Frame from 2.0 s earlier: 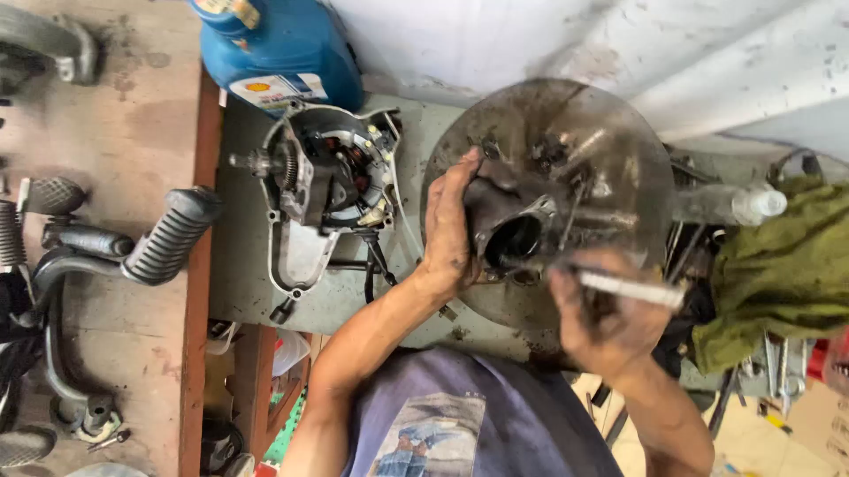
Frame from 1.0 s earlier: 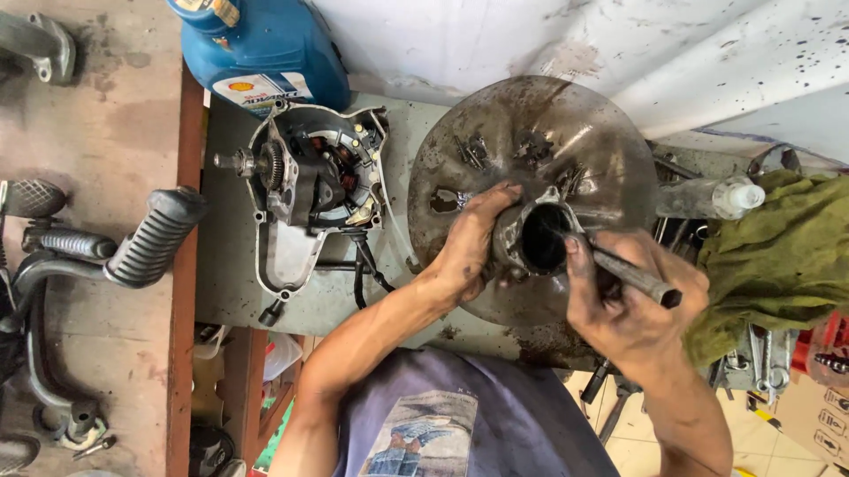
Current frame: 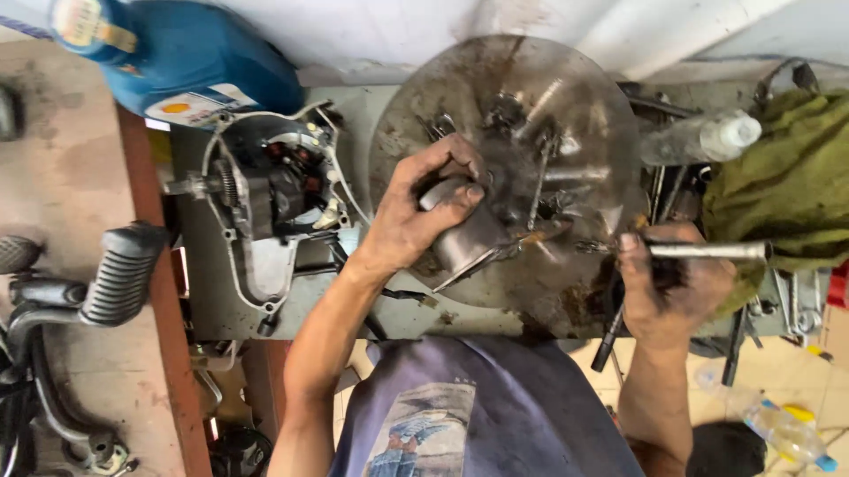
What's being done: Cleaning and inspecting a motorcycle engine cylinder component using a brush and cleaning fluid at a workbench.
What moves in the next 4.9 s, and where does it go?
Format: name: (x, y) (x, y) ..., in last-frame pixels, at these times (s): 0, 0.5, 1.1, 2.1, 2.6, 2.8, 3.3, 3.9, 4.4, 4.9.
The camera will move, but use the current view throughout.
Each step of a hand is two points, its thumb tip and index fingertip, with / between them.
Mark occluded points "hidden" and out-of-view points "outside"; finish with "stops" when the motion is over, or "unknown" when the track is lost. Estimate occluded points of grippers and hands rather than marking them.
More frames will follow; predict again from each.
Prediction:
cylindrical metal housing with flange: (462, 236) (473, 185) (489, 163) (475, 175) (503, 187) (472, 202) (464, 212) (506, 247) (482, 244) (490, 227)
small metal-handled brush: (683, 249) (668, 249) (668, 247) (595, 237) (555, 234) (535, 184) stops
left hand: (475, 200)/(470, 183) (485, 171)/(477, 127) (513, 157)/(485, 101) (497, 174)/(491, 137) (451, 152)/(464, 137) (432, 253)/(453, 154) (484, 247)/(452, 168) (515, 273)/(512, 199) (492, 268)/(484, 200) (482, 248)/(491, 189)
right hand: (628, 238)/(642, 253) (614, 238)/(625, 246) (611, 238)/(623, 238) (552, 238)/(568, 223) (549, 249)/(559, 224) (677, 197)/(707, 193) (677, 163)/(788, 127) outside (647, 180)/(824, 126) (654, 156)/(746, 119)

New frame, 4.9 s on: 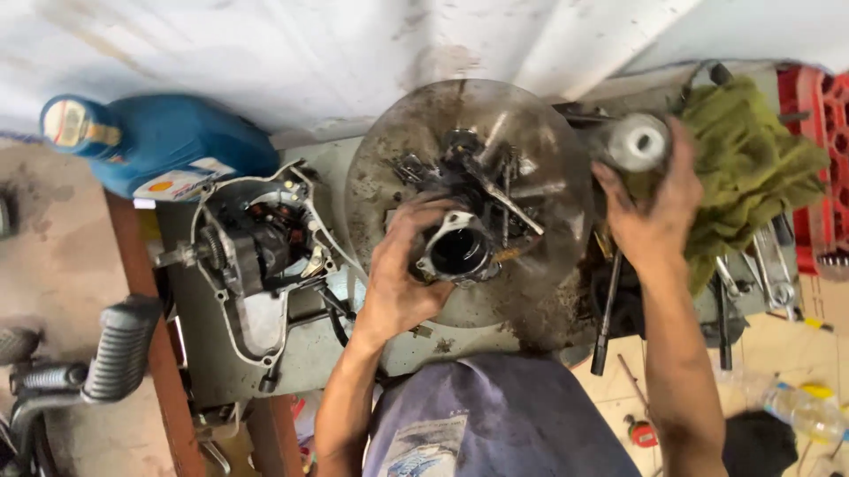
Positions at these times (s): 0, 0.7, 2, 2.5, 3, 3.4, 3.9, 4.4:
cylindrical metal housing with flange: (456, 249) (452, 225) (427, 231) (425, 218) (432, 220) (418, 199) (430, 214) (440, 246)
clear plastic bottle: (631, 146) (605, 205) (625, 211) (629, 198) (624, 204) (620, 202) (618, 213) (615, 217)
left hand: (456, 269)/(448, 217) (466, 242)/(441, 192) (434, 259)/(412, 194) (434, 256)/(411, 182) (439, 260)/(422, 188) (441, 238)/(403, 177) (449, 247)/(409, 196) (453, 269)/(416, 211)
right hand: (594, 162)/(658, 119) (596, 226)/(558, 185) (617, 247)/(661, 185) (617, 228)/(672, 170) (603, 225)/(659, 169) (607, 228)/(671, 172) (603, 241)/(662, 179) (585, 243)/(657, 176)

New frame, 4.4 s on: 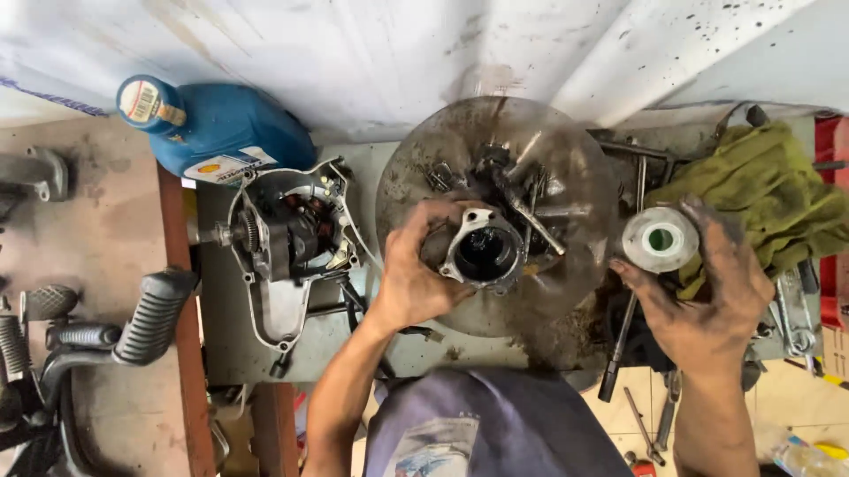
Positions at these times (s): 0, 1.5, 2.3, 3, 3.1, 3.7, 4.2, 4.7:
cylindrical metal housing with flange: (480, 249) hidden (501, 257) (547, 240) (522, 253) (465, 261) (473, 255) (535, 240)
clear plastic bottle: (662, 240) (661, 230) (693, 153) (679, 156) stops
left hand: (489, 273)/(462, 212) (499, 269)/(495, 204) (500, 270)/(501, 203) (566, 186)/(544, 113) (522, 168)/(515, 103) (457, 186)/(468, 122) (462, 181)/(500, 123) (456, 173)/(498, 111)
right hand: (619, 265)/(703, 208) (621, 258)/(720, 217) (638, 182)/(737, 121) (568, 212)/(550, 199) (551, 244)/(546, 217) (452, 243)/(432, 195) (465, 226)/(454, 191) (576, 211)/(535, 200)

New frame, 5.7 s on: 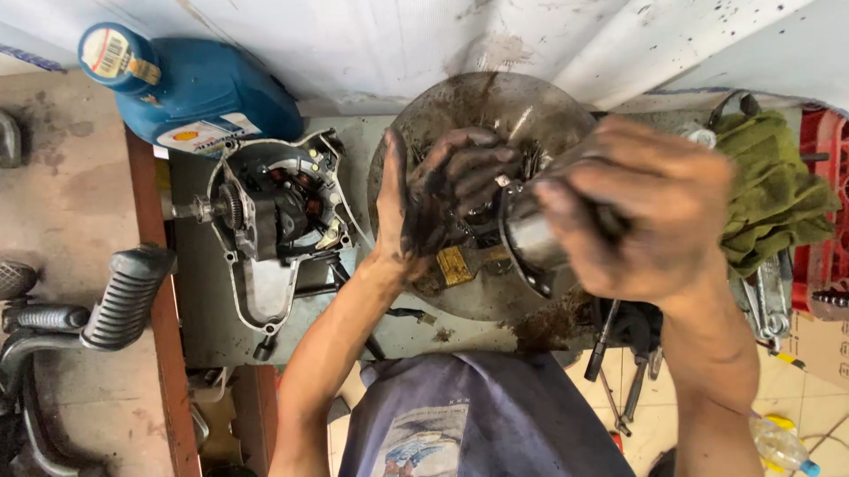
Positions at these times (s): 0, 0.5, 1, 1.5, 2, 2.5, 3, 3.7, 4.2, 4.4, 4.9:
cylindrical metal housing with flange: (547, 233) (581, 189) (588, 208) (555, 225) (438, 190) (500, 222) (478, 230) (495, 228) (521, 228) (574, 255) (570, 260)
cream toothbrush: hidden hidden hidden hidden hidden hidden hidden (756, 354) (674, 320) (659, 310) (730, 356)
left hand: (383, 129)/(489, 138) (512, 226)/(524, 178) (539, 240)/(535, 186) (501, 248)/(498, 212) (462, 232)/(417, 149) (515, 267)/(459, 163) (499, 260)/(443, 169) (516, 260)/(458, 165) (540, 259)/(504, 182) (583, 282)/(560, 204) (567, 285)/(558, 224)
right hand: (550, 184)/(550, 186) (589, 144)/(571, 127) (597, 123)/(571, 167) (591, 143)/(549, 181) (627, 169)/(650, 120) (495, 286)/(542, 187) (648, 276)/(649, 265) (734, 332)/(748, 319) (654, 327)/(679, 312) (636, 310)/(671, 294) (722, 369)/(752, 351)

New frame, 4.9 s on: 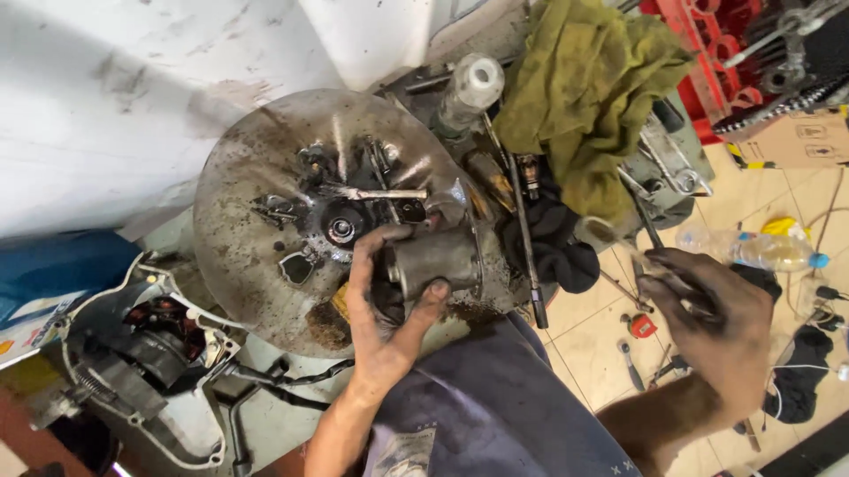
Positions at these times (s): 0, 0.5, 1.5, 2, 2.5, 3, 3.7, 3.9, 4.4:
cylindrical metal housing with flange: (435, 262) (327, 300) (308, 200) (349, 243) (329, 235) (315, 255) (322, 245) (323, 248) (312, 253)
cream toothbrush: (643, 262) (492, 252) (388, 272) (425, 306) (404, 313) (402, 330) (367, 340) (369, 323) (385, 342)
left hand: (444, 287)/(407, 232) (254, 259)/(333, 242) (252, 163)/(299, 140) (315, 198)/(348, 182) (281, 195)/(306, 176) (270, 219)/(299, 201) (261, 205)/(312, 193) (281, 204)/(321, 193) (256, 223)/(295, 198)
right hand: (642, 278)/(660, 248) (546, 287)/(546, 260) (451, 325)/(440, 300) (457, 359)/(449, 326) (452, 404)/(460, 380) (439, 397)/(446, 374) (396, 400)/(402, 374) (394, 392)/(408, 367) (440, 403)/(425, 373)

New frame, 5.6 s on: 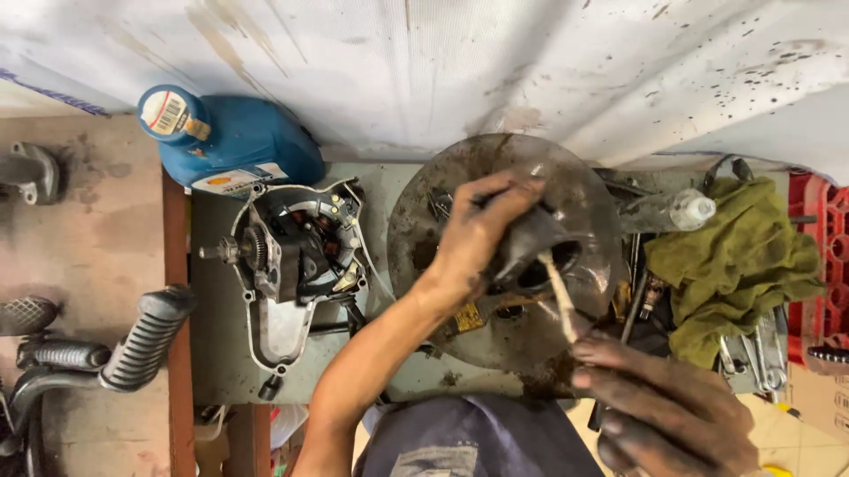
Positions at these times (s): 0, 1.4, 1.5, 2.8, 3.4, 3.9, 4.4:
cylindrical metal housing with flange: (533, 246) (520, 249) (521, 254) (487, 236) (505, 221) (501, 242) (496, 255)
cream toothbrush: (572, 322) (573, 322) (559, 328) (541, 281) (566, 267) (560, 270) (562, 276)
left hand: (530, 193)/(542, 189) (533, 192)/(552, 199) (536, 201)/(554, 207) (512, 278)/(516, 192) (490, 262)/(516, 173) (472, 292)/(516, 189) (466, 295)/(508, 205)
right hand: (585, 418)/(598, 390) (581, 407)/(604, 396) (569, 446)/(582, 422) (606, 350)/(563, 315) (618, 363)/(585, 306) (592, 330)/(587, 290) (602, 353)/(603, 304)

